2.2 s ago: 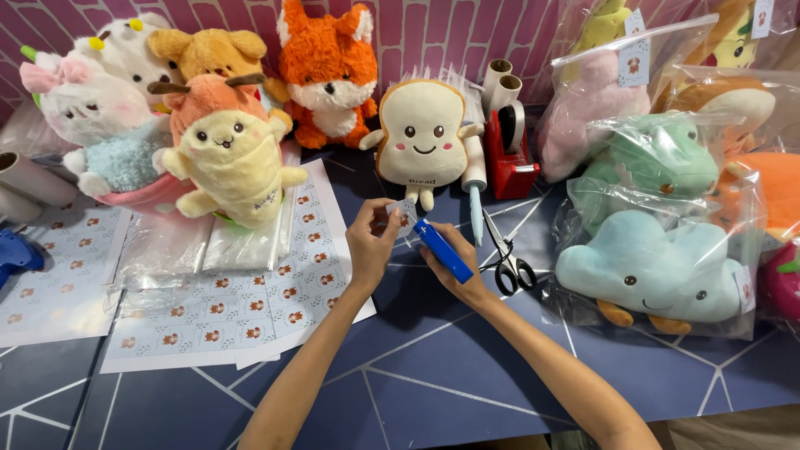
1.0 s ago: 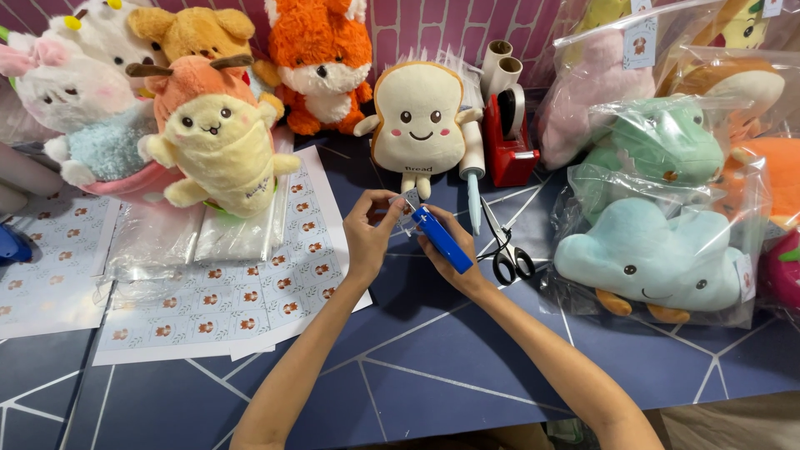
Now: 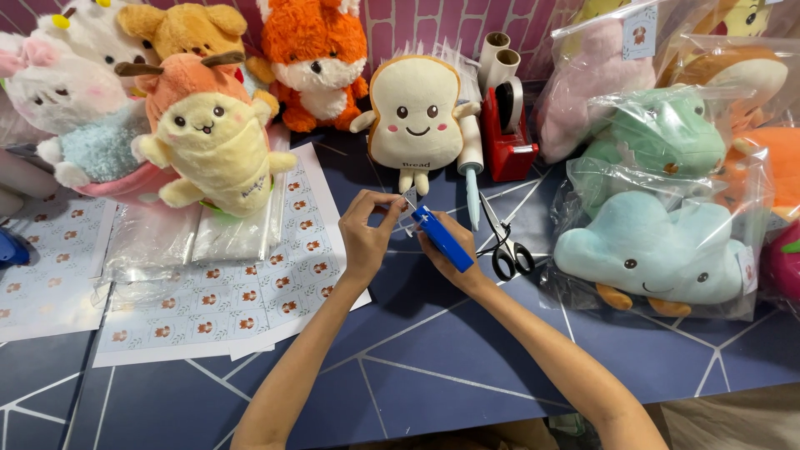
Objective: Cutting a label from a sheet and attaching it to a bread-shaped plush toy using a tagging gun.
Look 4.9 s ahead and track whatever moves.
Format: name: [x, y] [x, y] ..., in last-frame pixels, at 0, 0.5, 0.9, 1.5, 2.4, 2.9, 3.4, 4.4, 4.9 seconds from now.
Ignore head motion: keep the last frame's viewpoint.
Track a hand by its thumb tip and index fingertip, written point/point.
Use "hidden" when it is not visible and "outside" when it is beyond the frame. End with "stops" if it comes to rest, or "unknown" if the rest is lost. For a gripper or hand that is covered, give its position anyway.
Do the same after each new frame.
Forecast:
blue tagging gun: [442, 239] [445, 240] [447, 240] [449, 240] [453, 230] [455, 229] [470, 229] [461, 235] [460, 238]
small blue paper label: [406, 202] [407, 207] [410, 207] [411, 208] [423, 211] [421, 208] [430, 221] [430, 244] [423, 247]
bread-shaped plush toy: [415, 115] [415, 115] [415, 115] [415, 115] [415, 115] [415, 115] [415, 115] [416, 128] [396, 154]
left hand: [405, 199]/[400, 201] [402, 202]/[404, 204] [403, 203]/[407, 209] [406, 203]/[410, 210] [418, 203]/[423, 201] [413, 203]/[421, 191] [359, 185]/[359, 172] [393, 165]/[371, 152] [373, 193]/[352, 174]
right hand: [419, 229]/[416, 228] [420, 228]/[415, 224] [422, 229]/[417, 225] [425, 231]/[420, 210] [425, 225]/[426, 226] [423, 224]/[423, 221] [429, 230]/[453, 206] [445, 235]/[471, 207] [445, 233]/[467, 206]

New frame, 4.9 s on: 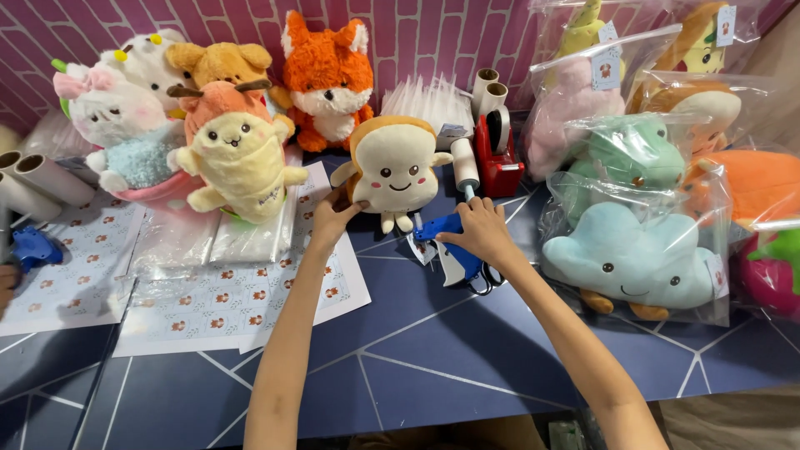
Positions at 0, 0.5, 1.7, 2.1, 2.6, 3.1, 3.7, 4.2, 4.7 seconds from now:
left hand: [374, 200]/[356, 185] [365, 206]/[348, 192] [414, 154]/[412, 123] [401, 157]/[401, 121] [405, 151]/[401, 134] [402, 149]/[400, 139] [406, 143]/[406, 139] [407, 145]/[408, 135] [398, 144]/[395, 137]
right hand: [439, 239]/[459, 215] [436, 179]/[444, 158] [402, 156]/[411, 130] [404, 158]/[412, 130] [407, 145]/[412, 133] [406, 152]/[412, 131] [411, 146]/[415, 140] [410, 147]/[413, 140] [409, 146]/[412, 128]

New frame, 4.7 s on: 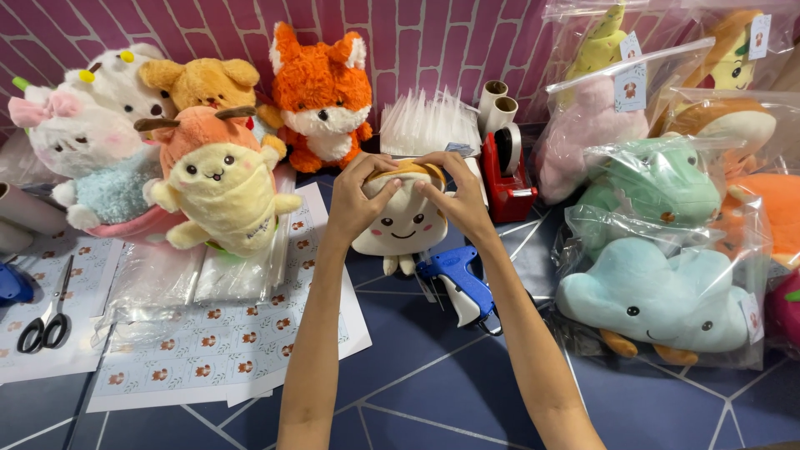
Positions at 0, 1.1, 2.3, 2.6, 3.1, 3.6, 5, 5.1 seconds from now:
blue tagging gun: [458, 278] [458, 278] [458, 278] [458, 278] [455, 275] [492, 252] [468, 216] [457, 218]
small blue paper label: [425, 286] [425, 286] [425, 286] [425, 286] [421, 289] [449, 253] [422, 201] [415, 203]
right hand: [413, 182]/[417, 162] [399, 187]/[401, 171] [472, 185]/[464, 168] [471, 277]/[478, 275] [450, 294]/[478, 278] [483, 264]/[502, 240] [433, 242]/[436, 218] [433, 240]/[438, 210]

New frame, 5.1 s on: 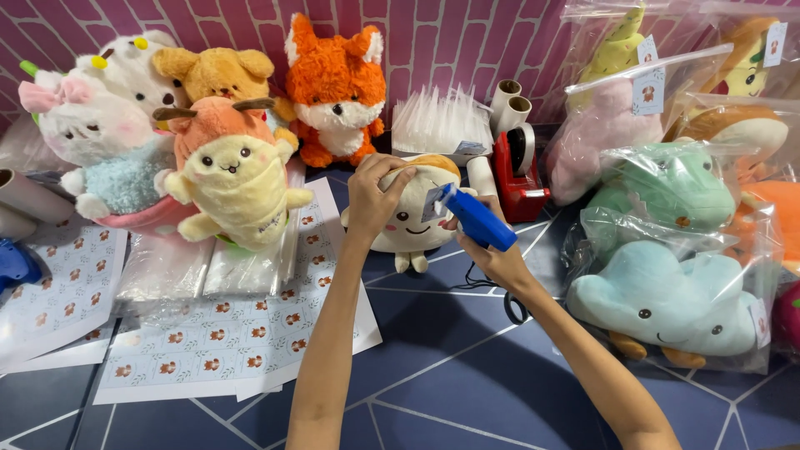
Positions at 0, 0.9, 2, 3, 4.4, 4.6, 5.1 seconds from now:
blue tagging gun: [478, 219] [445, 219] [442, 217] [443, 211] stops
small blue paper label: [435, 202] [428, 190] [425, 185] [420, 187] stops
right hand: [452, 239]/[458, 210] [448, 226]/[452, 203] [443, 230]/[447, 201] [445, 219]/[447, 201] [439, 214]/[450, 196] [437, 212]/[449, 197] [443, 217]/[450, 202]

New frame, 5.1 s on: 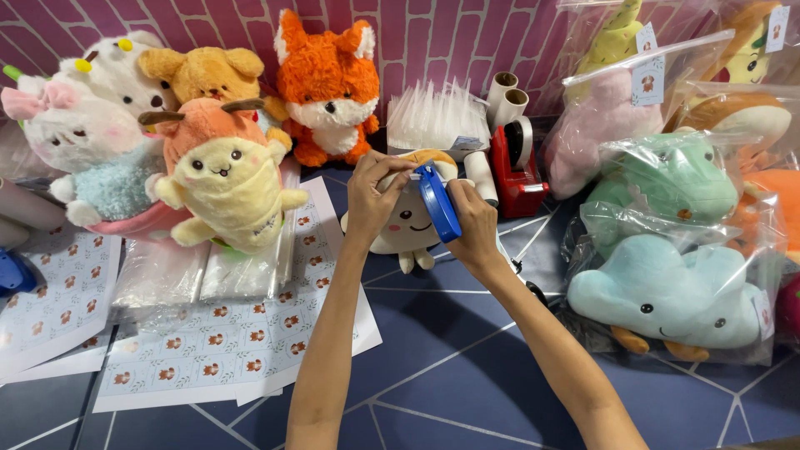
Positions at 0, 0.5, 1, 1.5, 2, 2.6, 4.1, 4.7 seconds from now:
blue tagging gun: [438, 202] [439, 201] [445, 196] [454, 186] [458, 182] [458, 181] [505, 207] [517, 246]
left hand: [411, 172]/[416, 167] [411, 170]/[415, 165] [410, 167]/[415, 162] [406, 175]/[414, 160] [404, 170]/[414, 160] [409, 172]/[412, 162] [401, 159]/[403, 151] [397, 159]/[403, 146]
right hand: [440, 214]/[447, 198] [429, 206]/[446, 192] [428, 198]/[445, 194] [427, 185]/[444, 200] [432, 187]/[447, 205] [432, 190]/[448, 206] [482, 210]/[488, 201] [500, 246]/[505, 239]

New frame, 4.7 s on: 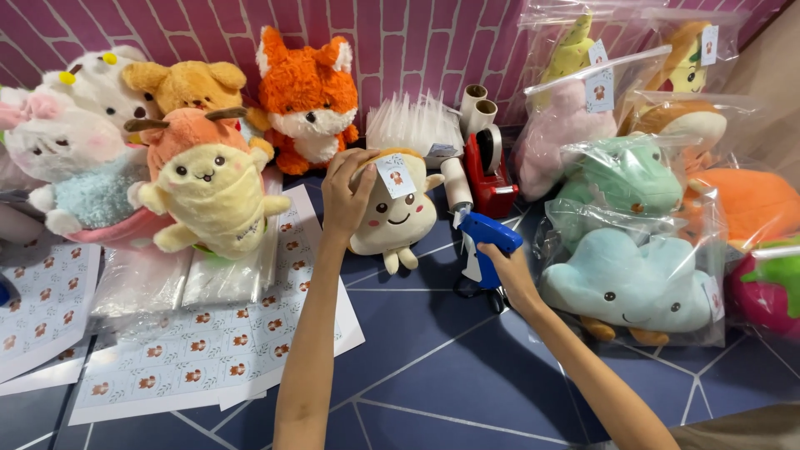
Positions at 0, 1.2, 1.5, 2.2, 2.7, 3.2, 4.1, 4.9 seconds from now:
blue tagging gun: [488, 243] [489, 278] [488, 276] [477, 290] stops
small blue paper label: [396, 175] [389, 165] [390, 167] [385, 164] [388, 172] [386, 185] [394, 152] [398, 141]
bread-shaped plush toy: [392, 205] [388, 200] [389, 201] [385, 199] [387, 202] [385, 204] [396, 168] [401, 161]
left hand: [373, 163]/[378, 151] [363, 175]/[365, 150] [365, 176]/[365, 151] [359, 174]/[354, 149] [366, 179]/[360, 152] [368, 185]/[363, 148] [377, 167]/[353, 139] [360, 150]/[348, 121]
right hand: [473, 244]/[478, 238] [482, 271]/[498, 252] [481, 268]/[501, 247] [471, 268]/[484, 232] [408, 150]/[404, 129] [386, 165]/[382, 146] [421, 158]/[426, 118] [432, 140]/[449, 102]

